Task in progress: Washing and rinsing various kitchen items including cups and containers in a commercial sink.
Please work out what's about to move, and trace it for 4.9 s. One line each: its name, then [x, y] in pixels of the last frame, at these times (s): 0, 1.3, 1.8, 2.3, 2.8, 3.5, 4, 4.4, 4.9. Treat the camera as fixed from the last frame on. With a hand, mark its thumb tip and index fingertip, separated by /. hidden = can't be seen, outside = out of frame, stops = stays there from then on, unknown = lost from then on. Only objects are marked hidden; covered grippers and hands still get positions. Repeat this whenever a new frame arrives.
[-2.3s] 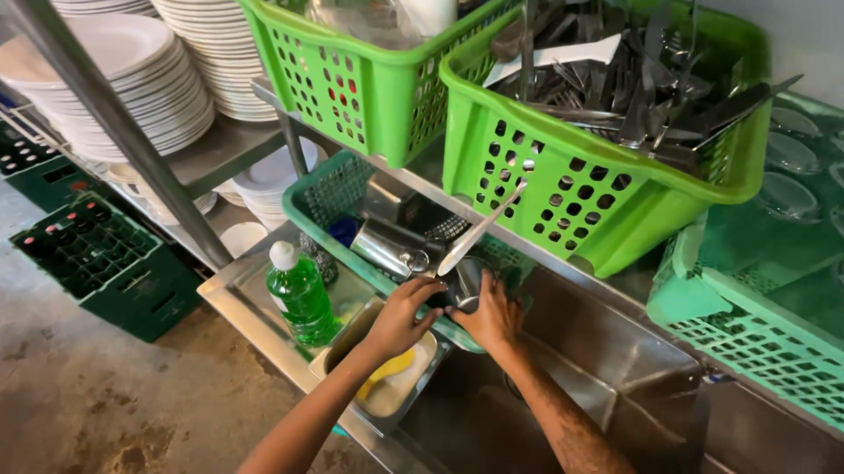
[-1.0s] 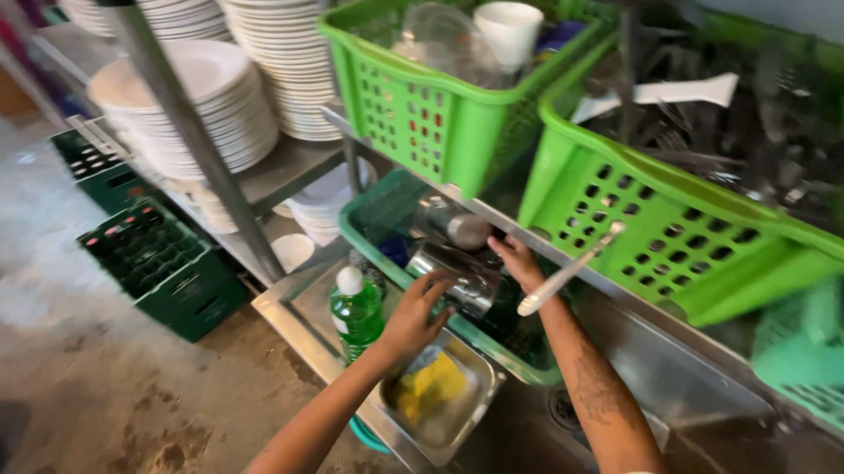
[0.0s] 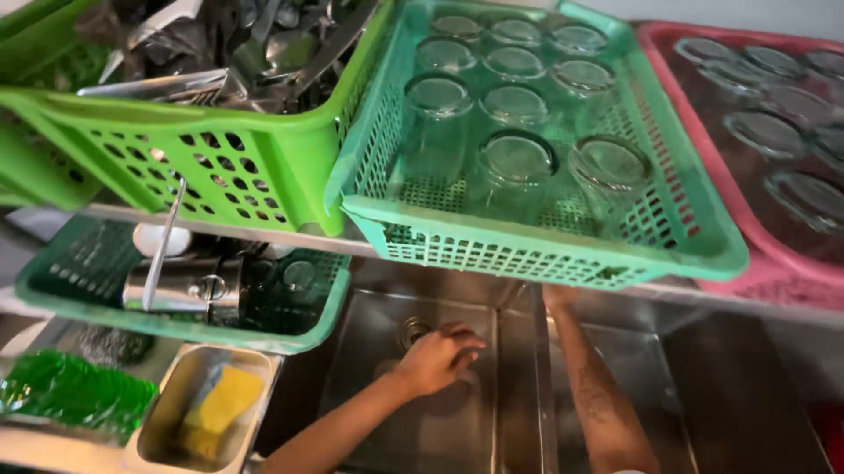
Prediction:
wide greenish drinking glass: [299, 278] [299, 278] [299, 278] [310, 277] [321, 276] [347, 284] [415, 299] [489, 363] [536, 439]
clear drinking glass: hidden hidden hidden hidden hidden hidden [271, 281] [369, 356] [411, 413]
left hand: [474, 359]/[481, 347] [469, 345]/[473, 328] [329, 330]/[329, 304] [282, 331]/[280, 308] [264, 293]/[279, 266] [276, 311]/[283, 267] [292, 304]/[275, 258] [317, 333]/[357, 328] [440, 429]/[399, 384]
right hand: [543, 269]/[558, 256] [500, 272]/[522, 252] [341, 296]/[333, 274] [339, 293]/[318, 253] [319, 298]/[328, 251] [365, 285]/[379, 251] [448, 292]/[440, 277] [536, 349]/[503, 335] [514, 426]/[555, 404]

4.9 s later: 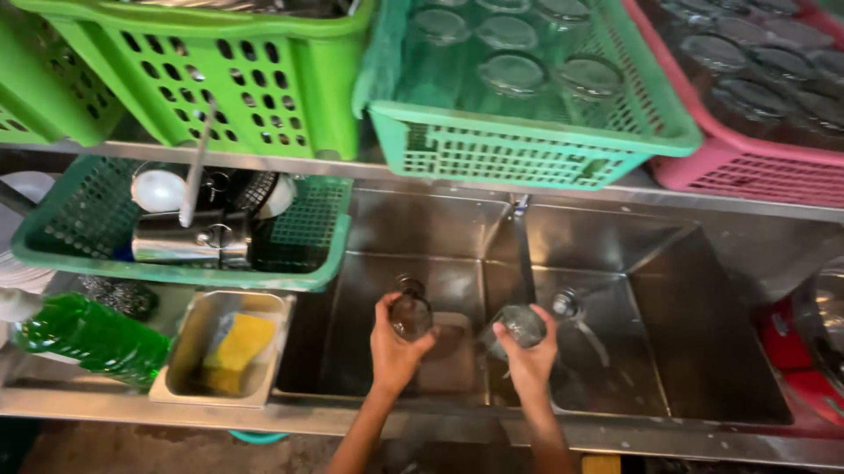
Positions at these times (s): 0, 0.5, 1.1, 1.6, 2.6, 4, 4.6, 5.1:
wide greenish drinking glass: [514, 332] [522, 361] outside outside outside hidden hidden hidden
clear drinking glass: [410, 317] [420, 339] [700, 331] outside outside hidden hidden hidden
left hand: [435, 329]/[399, 294] [449, 350]/[416, 318] [741, 390]/[740, 298] outside outside [325, 324]/[325, 295] [308, 264]/[297, 225] [306, 218]/[297, 178]
right hand: [496, 327]/[529, 308] [517, 349]/[536, 324] outside outside outside [413, 319]/[403, 301] [327, 227]/[325, 215] [311, 175]/[315, 145]

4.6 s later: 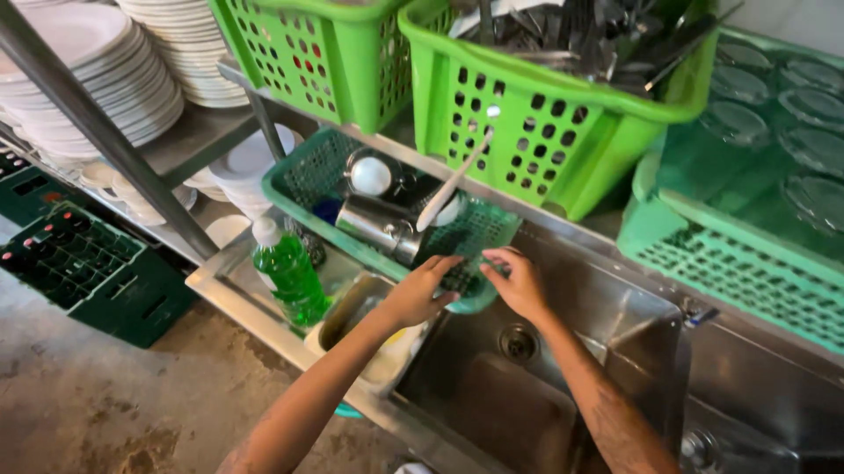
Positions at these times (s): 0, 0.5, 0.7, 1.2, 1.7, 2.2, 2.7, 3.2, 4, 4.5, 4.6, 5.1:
tall clear drinking glass: [477, 196] [477, 196] [472, 187] [471, 195] [494, 229] [575, 357] outside hidden outside hidden hidden hidden
left hand: [458, 298]/[461, 258] [465, 251]/[470, 211] [460, 251]/[470, 213] [465, 242]/[473, 218] [462, 250]/[454, 217] [522, 337]/[533, 337] [687, 413]/[723, 450] unknown
right hand: [484, 267]/[485, 255] [478, 208]/[491, 183] [466, 206]/[479, 164] [468, 218]/[475, 174] [485, 259]/[509, 206] [542, 375]/[595, 330] outside unknown

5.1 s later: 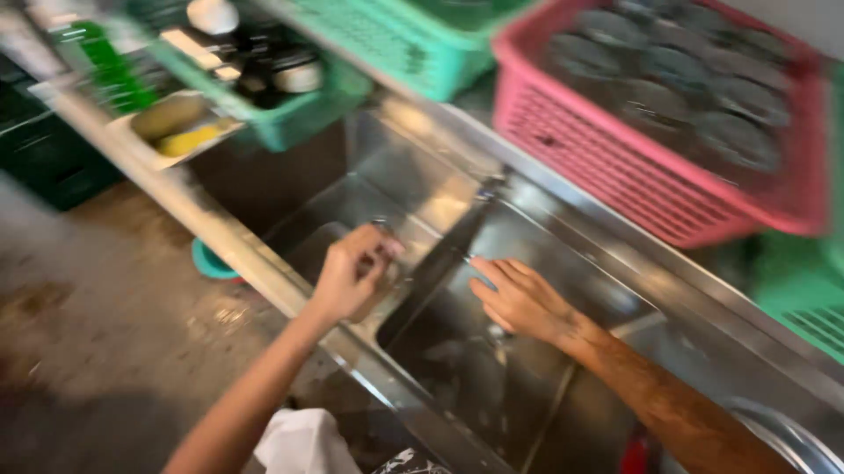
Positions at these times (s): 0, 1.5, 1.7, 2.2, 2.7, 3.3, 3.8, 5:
square steel pan with yellow sponge: [178, 129] [178, 129] [193, 137] [212, 161] [263, 204] [379, 279] [439, 367] outside
large steel bucket: [781, 445] [781, 445] [781, 445] [781, 445] [781, 445] [781, 445] [781, 445] outside
left hand: [379, 263]/[393, 252] [159, 118]/[162, 102] [155, 130]/[163, 114] [174, 134]/[173, 156] [220, 161]/[216, 186] [358, 237]/[344, 252] [423, 341]/[423, 340] outside
right hand: [485, 306]/[474, 284] [262, 170]/[264, 179] [259, 168]/[265, 169] [280, 175]/[275, 181] [327, 243]/[325, 244] [425, 332]/[432, 327] [480, 413]/[486, 408] outside

